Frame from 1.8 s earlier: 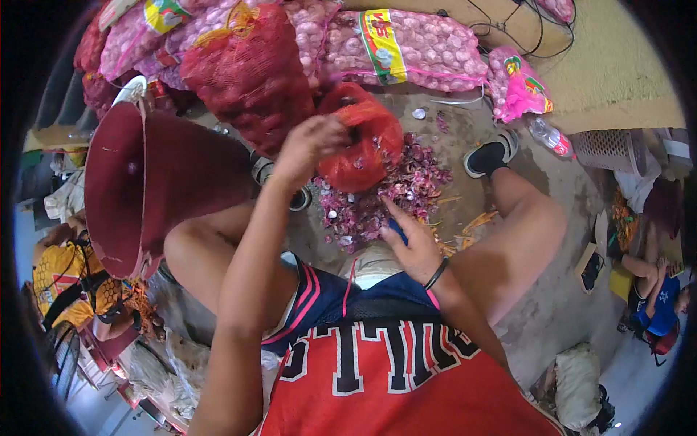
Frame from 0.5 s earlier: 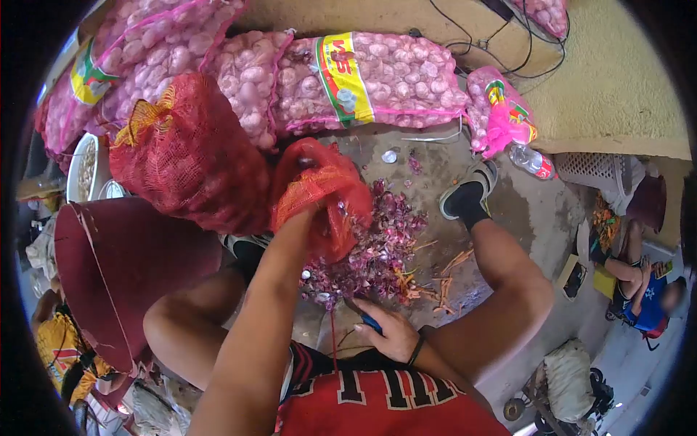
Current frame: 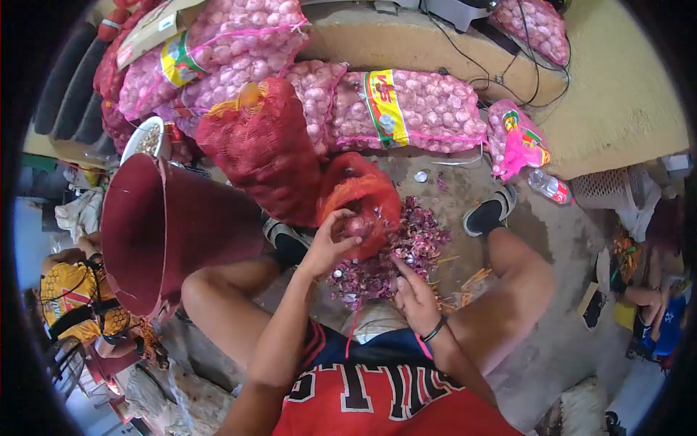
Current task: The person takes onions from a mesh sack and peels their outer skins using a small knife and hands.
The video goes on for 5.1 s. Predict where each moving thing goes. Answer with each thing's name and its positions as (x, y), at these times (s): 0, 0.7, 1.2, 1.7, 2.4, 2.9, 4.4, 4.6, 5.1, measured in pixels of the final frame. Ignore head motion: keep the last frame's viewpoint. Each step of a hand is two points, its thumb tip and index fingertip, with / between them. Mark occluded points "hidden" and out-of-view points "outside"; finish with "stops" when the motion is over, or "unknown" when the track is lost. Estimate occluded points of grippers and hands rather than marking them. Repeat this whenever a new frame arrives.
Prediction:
small blue-handled knife: (399, 272) (396, 319) (396, 310) (387, 325) (393, 310) (382, 309) (378, 317) (381, 315) (404, 326)
large round red onion: (355, 228) (365, 305) (367, 301) (360, 297) (362, 296) (363, 294) (359, 299) (361, 297) (356, 307)
left hand: (360, 242)/(353, 217) (371, 326)/(357, 287) (367, 317)/(355, 285) (362, 310)/(363, 277) (364, 309)/(349, 281) (371, 307)/(354, 283) (355, 307)/(360, 278) (360, 305)/(357, 275) (357, 316)/(358, 274)
right hand: (396, 282)/(395, 257) (386, 327)/(390, 293) (389, 317)/(391, 291) (396, 321)/(384, 298) (387, 320)/(396, 287) (385, 319)/(384, 293) (375, 327)/(382, 293) (382, 323)/(386, 293) (411, 319)/(406, 289)

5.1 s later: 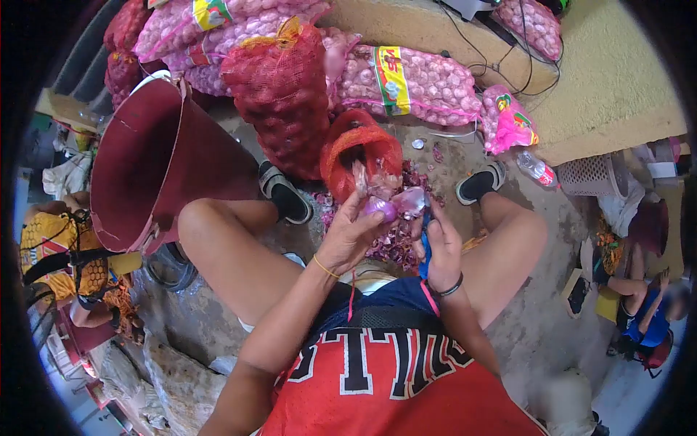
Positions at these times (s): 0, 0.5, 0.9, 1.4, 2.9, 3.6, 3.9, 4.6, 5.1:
small blue-handled knife: (425, 234) (411, 225) (399, 233) (393, 232) (427, 238) (410, 221) (406, 230) (413, 225) (410, 245)
large round red onion: (378, 210) (380, 203) (370, 216) (365, 217) (383, 209) (370, 190) (378, 199) (382, 203) (383, 206)
left hand: (382, 212)/(380, 181) (379, 209)/(374, 183) (387, 234)/(370, 191) (383, 239)/(368, 194) (381, 212)/(385, 185) (355, 189)/(362, 178) (369, 199)/(370, 185) (379, 214)/(372, 186) (371, 212)/(375, 182)
right hand: (433, 224)/(426, 197) (409, 236)/(408, 208) (399, 246)/(394, 215) (398, 242)/(390, 213) (437, 232)/(425, 202) (413, 230)/(414, 206) (401, 240)/(404, 201) (415, 234)/(411, 203) (417, 242)/(407, 206)

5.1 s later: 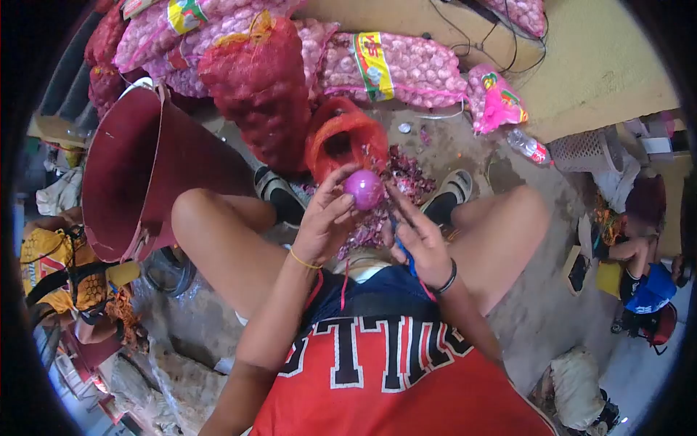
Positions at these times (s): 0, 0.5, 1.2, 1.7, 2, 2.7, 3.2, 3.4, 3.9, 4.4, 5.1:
small blue-handled knife: (395, 229) (400, 229) (390, 210) (395, 220) (404, 218) (389, 225) (401, 200) (400, 204) (383, 210) (392, 208) (391, 197)
large round red onion: (364, 190) (361, 185) (359, 188) (352, 182) (347, 182) (355, 184) (342, 180) (337, 182) (352, 204) (221, 143) hidden
left hand: (351, 197)/(355, 166) (353, 205)/(351, 167) (354, 208)/(349, 166) (342, 190)/(343, 159) (332, 182)/(340, 158) (368, 210)/(340, 167) (350, 201)/(325, 161) (346, 197)/(328, 163) (360, 218)/(345, 185) (209, 153)/(219, 132) (347, 158)/(346, 150)
right hand: (401, 225)/(390, 188) (405, 229)/(389, 195) (391, 222)/(383, 189) (400, 222)/(386, 191) (413, 219)/(398, 184) (392, 219)/(387, 180) (394, 210)/(404, 179) (388, 218)/(398, 176) (375, 223)/(387, 173) (394, 221)/(391, 188) (384, 202)/(381, 184)

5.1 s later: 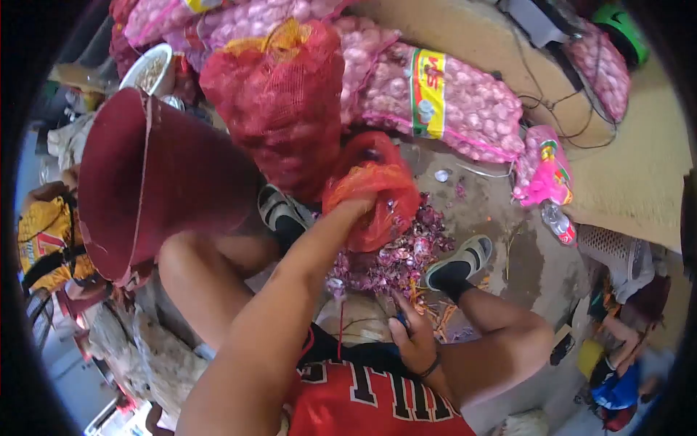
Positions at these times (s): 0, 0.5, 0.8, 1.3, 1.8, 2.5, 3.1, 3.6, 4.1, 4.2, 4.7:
small blue-handled knife: (400, 314) (407, 297) (410, 303) (413, 298) (392, 335) (396, 348) (414, 363) (442, 359) (387, 363) (393, 353) (395, 363)
dark purple onion: hidden hidden hidden hidden (356, 301) (365, 335) (363, 345) (357, 342) (362, 331) (363, 337) (357, 336)
left hand: (370, 203)/(371, 191) (376, 194)/(375, 182) (375, 191)/(374, 178) (380, 195)/(375, 179) (353, 322)/(359, 269) (355, 344)/(367, 302) (359, 360)/(379, 313) (346, 357)/(358, 310) (361, 349)/(370, 311) (360, 355)/(368, 311) (351, 349)/(358, 304)
right hand: (390, 320)/(394, 292) (401, 304)/(403, 278) (404, 310)/(409, 284) (405, 304)/(411, 276) (388, 348)/(392, 316) (393, 360)/(395, 330) (418, 357)/(426, 324) (445, 363)/(459, 328) (381, 367)/(393, 339) (388, 363)/(396, 332) (386, 378)/(403, 334)

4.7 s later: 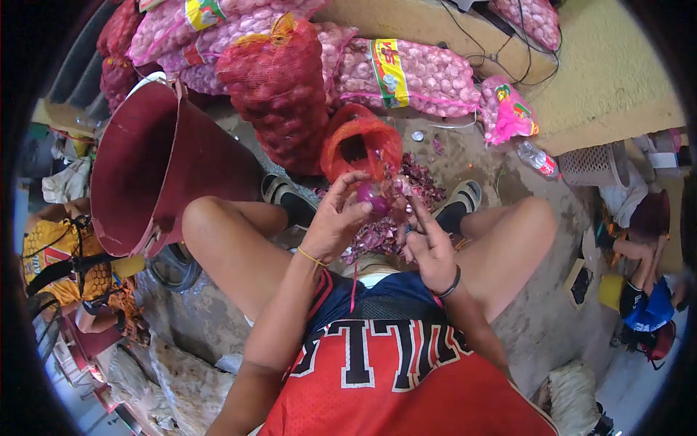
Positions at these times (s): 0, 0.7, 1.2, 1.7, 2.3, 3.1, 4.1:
small blue-handled knife: (413, 221) (419, 213) (411, 222) (406, 219) (419, 227) (409, 261) (426, 219)
dark purple onion: (372, 201) (371, 194) (380, 199) (384, 204) (381, 220) (371, 234) (326, 196)
left hand: (370, 206)/(367, 175) (378, 207)/(371, 175) (384, 218)/(375, 180) (392, 226)/(380, 186) (375, 228)/(379, 197) (373, 252)/(360, 209) (326, 207)/(317, 176)
right hand: (410, 235)/(411, 195) (415, 225)/(415, 193) (411, 226)/(403, 199) (405, 229)/(413, 189) (416, 237)/(419, 205) (409, 274)/(406, 237) (425, 231)/(423, 200)

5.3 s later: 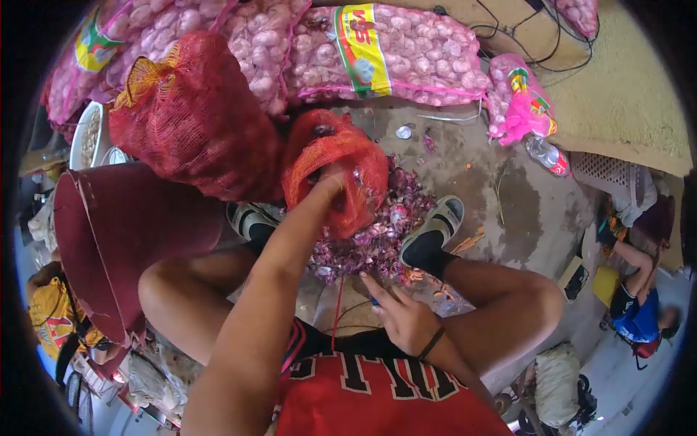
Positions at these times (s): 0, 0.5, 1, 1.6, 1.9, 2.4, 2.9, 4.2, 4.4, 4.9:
small blue-handled knife: (374, 301) (381, 316) (368, 374) (355, 390) (362, 384) (375, 387) (402, 365) (381, 390) (393, 383) (364, 400)
small pale red onion: hidden (315, 239) (303, 354) (335, 370) (339, 370) (342, 367) (330, 374) (325, 383) stops
left hand: (361, 170)/(352, 152) (321, 258)/(315, 218) (320, 373)/(302, 332) (335, 385)/(324, 353) (334, 384)/(331, 354) (335, 383)/(333, 345) (331, 386)/(324, 356) (320, 397)/(316, 356) (317, 395)/(318, 355) (329, 393)/(313, 358)
right hand: (379, 311)/(369, 276) (383, 322)/(377, 290) (368, 387)/(363, 356) (356, 399)/(355, 372) (358, 392)/(359, 366) (379, 390)/(369, 358) (402, 370)/(404, 327) (388, 395)/(380, 362) (402, 389)/(402, 354) (359, 401)/(361, 382)

